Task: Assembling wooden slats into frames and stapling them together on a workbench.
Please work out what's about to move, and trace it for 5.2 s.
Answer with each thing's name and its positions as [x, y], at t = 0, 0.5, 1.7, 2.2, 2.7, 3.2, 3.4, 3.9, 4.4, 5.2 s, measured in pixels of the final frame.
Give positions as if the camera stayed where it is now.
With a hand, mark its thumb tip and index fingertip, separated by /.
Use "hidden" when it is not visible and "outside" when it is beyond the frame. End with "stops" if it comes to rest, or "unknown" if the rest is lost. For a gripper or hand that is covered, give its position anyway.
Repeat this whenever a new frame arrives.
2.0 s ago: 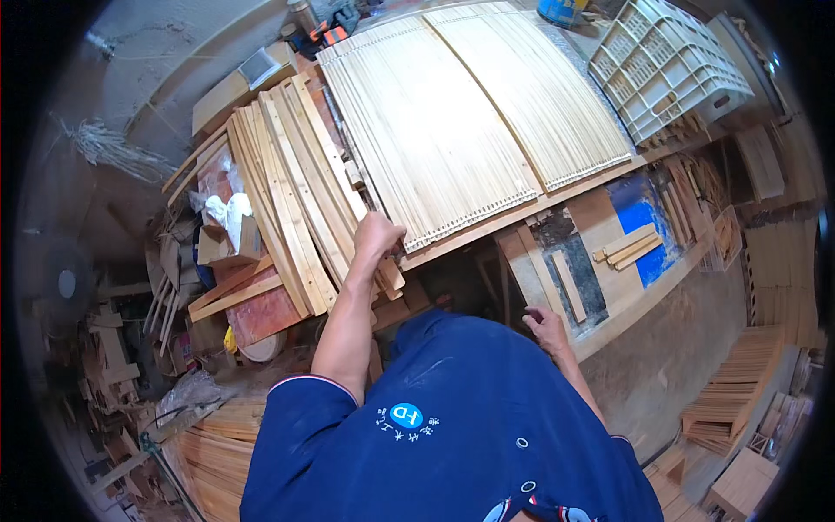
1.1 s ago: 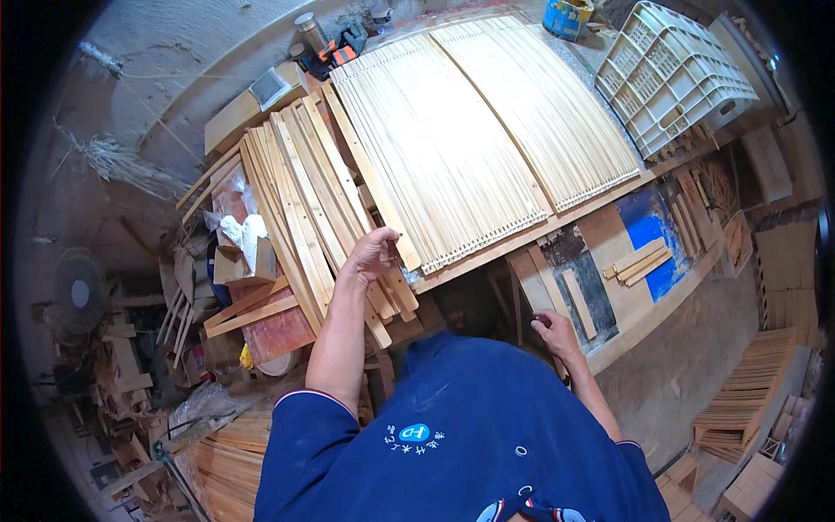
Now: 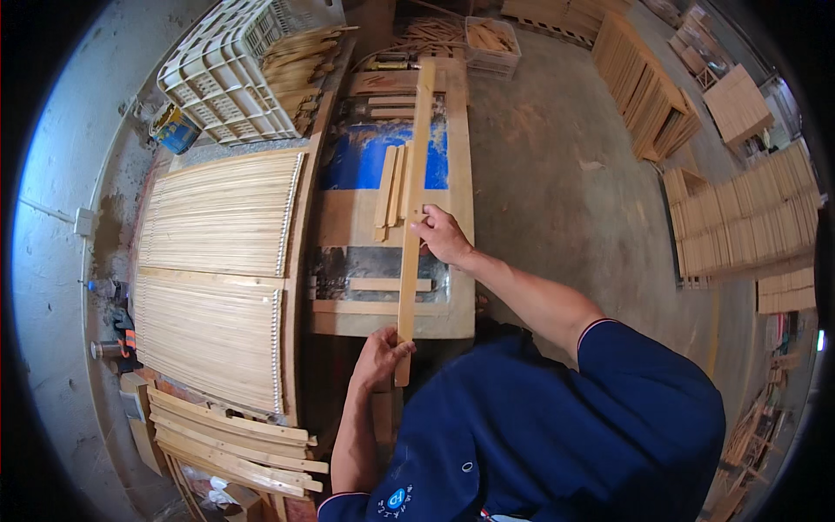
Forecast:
long wooden slat: [416, 209] [434, 210] [455, 203] stops
long wooden slat: hidden hidden hidden [228, 288] [210, 276] [212, 295] [244, 265] [267, 233] [375, 175] [347, 205]
left hand: [411, 343]/[408, 345] [443, 287]/[443, 292] [384, 280]/[370, 290] [293, 280]/[272, 295] [291, 275]/[278, 283] [272, 286]/[256, 306] [332, 261]/[308, 291] [362, 220]/[339, 255] [384, 169]/[366, 172] [427, 202]/[413, 199]
right hand: [410, 223]/[411, 215] [447, 197]/[442, 176] [391, 168]/[388, 166] [372, 177]/[368, 175] [400, 186]/[399, 186] [393, 200]/[391, 201] [330, 206]/[333, 217] [311, 219]/[311, 233] [403, 143]/[371, 137] [357, 165]/[349, 158]

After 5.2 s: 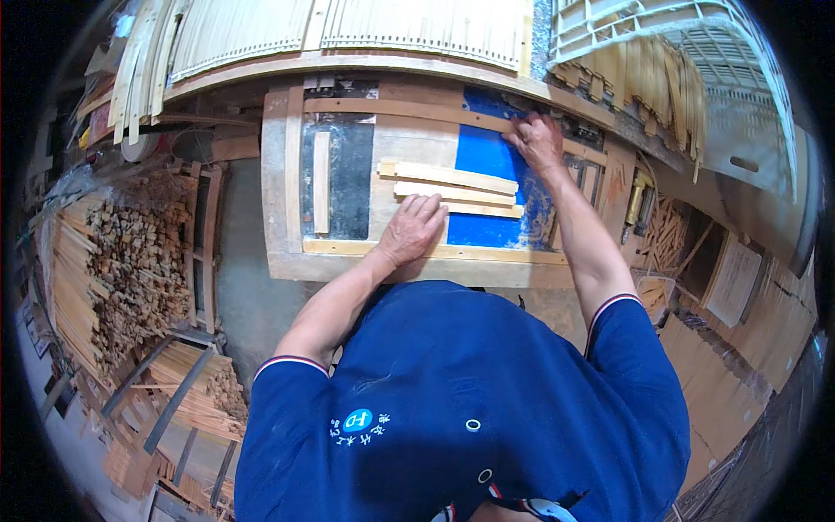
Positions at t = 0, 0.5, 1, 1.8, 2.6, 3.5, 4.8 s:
short wooden slat: [454, 176] [455, 172] [577, 188] [580, 183] [577, 196] [577, 206] [577, 206]
short wooden slat: [457, 194] [454, 196] [454, 193] [308, 159] [306, 167] [309, 183] [309, 183]
yellow pneumatic staple gun: [639, 198] [639, 198] [639, 198] [639, 198] [639, 198] [653, 207] [597, 246]
left hand: [438, 227]/[444, 208] [432, 212]/[437, 191] [407, 221]/[412, 204] [312, 187]/[301, 172] [314, 185]/[305, 169] [473, 248]/[461, 231] [479, 249]/[462, 232]
right hand: [506, 135]/[517, 126] [475, 177]/[478, 173] [561, 208]/[568, 197] [571, 196]/[573, 187] [568, 204]/[567, 200] [637, 208]/[645, 207] [595, 259]/[596, 245]

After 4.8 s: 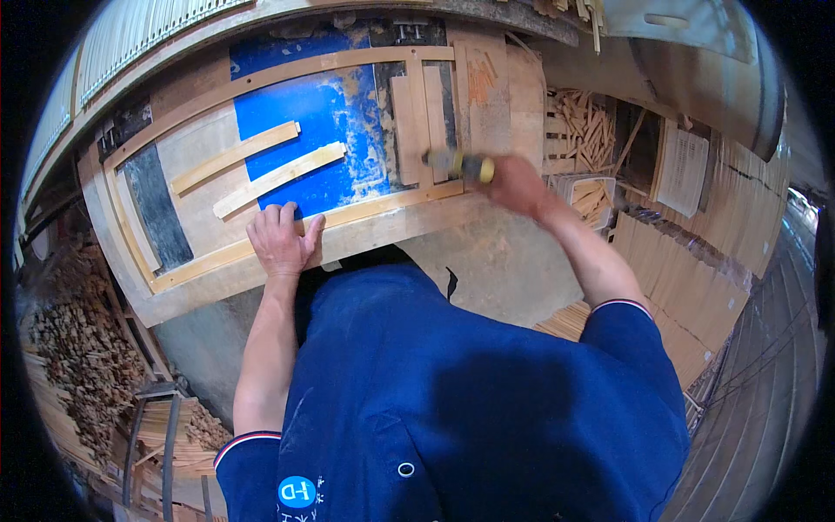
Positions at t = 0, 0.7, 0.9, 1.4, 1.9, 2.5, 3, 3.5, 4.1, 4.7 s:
yellow pneumatic staple gun: [463, 166] [457, 216] [455, 212] [433, 194] [91, 170] [96, 168] [141, 281] [160, 300] [469, 123] [528, 90]
left hand: [320, 218]/[293, 207] [321, 217]/[294, 206] [323, 217]/[294, 206] [292, 235]/[277, 220] [240, 245]/[230, 245] [236, 242]/[234, 246] [253, 240]/[251, 233] [261, 246]/[248, 226] [234, 250]/[224, 248] [218, 251]/[211, 252]
right hand: [475, 182]/[472, 163] [481, 224]/[470, 206] [479, 221]/[469, 202] [455, 208]/[450, 184] [129, 150]/[140, 143] [135, 152]/[150, 142] [181, 251]/[169, 235] [198, 270]/[186, 258] [471, 149]/[484, 121] [503, 106]/[522, 89]

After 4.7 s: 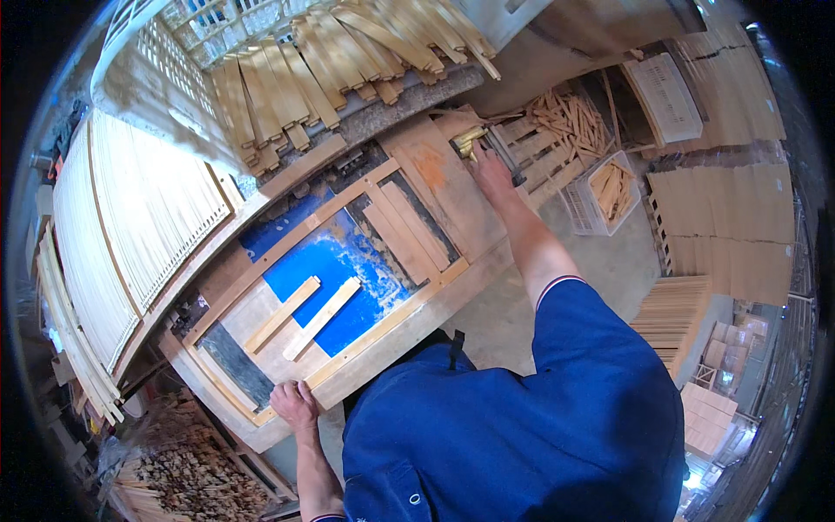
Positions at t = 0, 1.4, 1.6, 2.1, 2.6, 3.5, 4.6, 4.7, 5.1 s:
long wooden slat: [372, 337] [424, 353] [433, 337] [455, 295] hidden hidden hidden hidden hidden
long wooden slat: [290, 240] [533, 227] [568, 297] [514, 245] hidden hidden hidden hidden hidden
short wooden slat: [406, 232] [556, 351] [532, 363] hidden hidden hidden hidden hidden hidden
short wooden slat: [222, 381] [369, 244] [517, 305] [493, 265] hidden hidden hidden hidden hidden
long wooden slat: hidden hidden hidden hidden hidden [102, 216] [148, 276] [219, 316] [331, 344]
left hand: [300, 382]/[295, 384] [426, 369]/[425, 359] [476, 368]/[482, 355] [391, 376]/[393, 359] [365, 392]/[357, 381] [150, 269]/[148, 271] [225, 408]/[220, 391] [243, 417]/[240, 401] [157, 387]/[147, 374]
right hand: [472, 166]/[478, 141] [471, 403]/[502, 352] [513, 334]/[519, 320] [493, 265]/[497, 257] [502, 248]/[497, 243] [488, 275]/[486, 269] [165, 417]/[137, 418] [171, 392]/[151, 383] [329, 341]/[336, 335]

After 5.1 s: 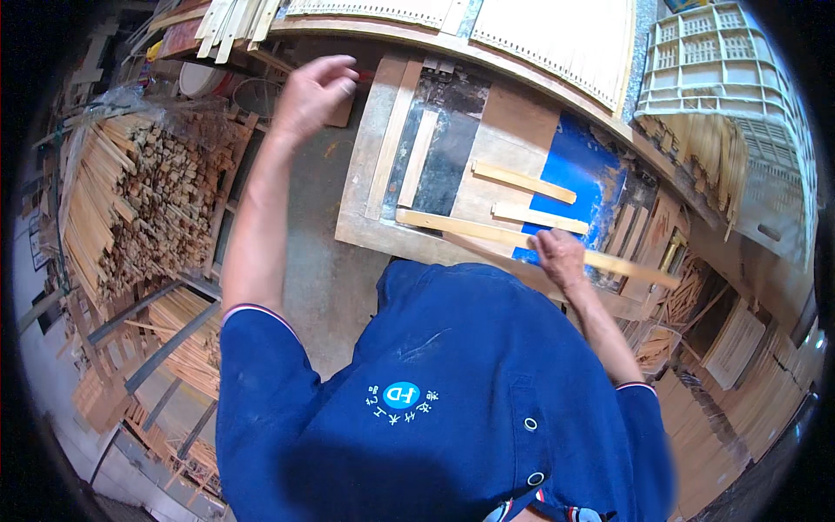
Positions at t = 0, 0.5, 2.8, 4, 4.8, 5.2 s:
short wooden slat: [524, 181] [524, 181] [524, 181] [528, 186] [630, 230] [628, 229]
short wooden slat: [540, 218] [540, 218] [540, 218] [400, 146] [401, 146] [403, 156]
long wooden slat: [541, 244] [505, 262] [502, 254] stops
long wooden slat: hidden outside [541, 142] [546, 137] stops
left hand: [355, 84]/[355, 64] outside [414, 146]/[400, 127] [382, 197]/[379, 174] [404, 188]/[402, 174] [486, 238]/[489, 224]
right hand: [533, 239]/[542, 242] [502, 256]/[508, 253] [553, 160]/[556, 112] [543, 171]/[547, 152] [614, 245]/[620, 238] [613, 232]/[619, 225]

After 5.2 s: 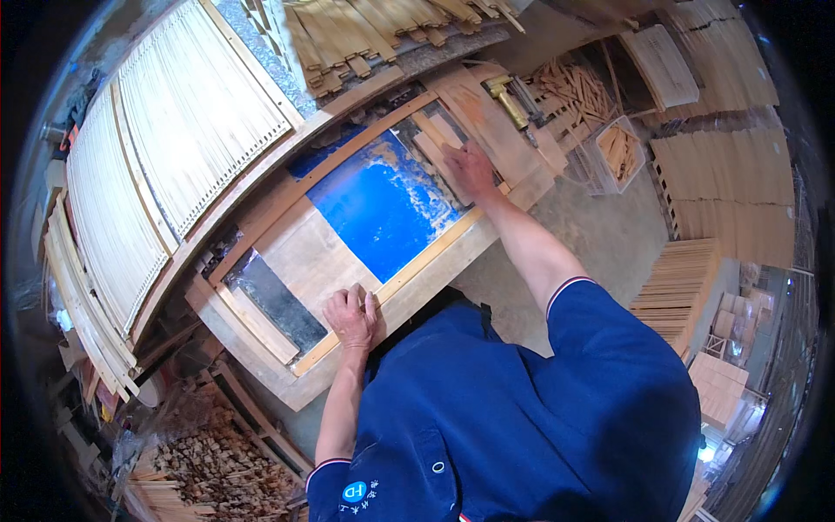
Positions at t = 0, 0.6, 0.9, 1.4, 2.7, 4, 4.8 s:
short wooden slat: [444, 146] [456, 159] [453, 156] [453, 156] [453, 156] [453, 156] hidden
yellow pneumatic staple gun: [510, 100] [510, 100] [510, 100] [510, 88] [480, 140] [510, 196] [221, 271]
left hand: [368, 296]/[357, 287] [366, 295]/[354, 285] [384, 279]/[366, 273] [395, 275]/[370, 269] [396, 273]/[370, 267] [396, 270]/[376, 264] [370, 308]/[356, 310]
right hand: [446, 160]/[444, 148] [452, 153]/[438, 150] [486, 122]/[486, 106] [508, 99]/[519, 94] [491, 152]/[489, 144] [523, 202]/[508, 189] [239, 268]/[249, 257]

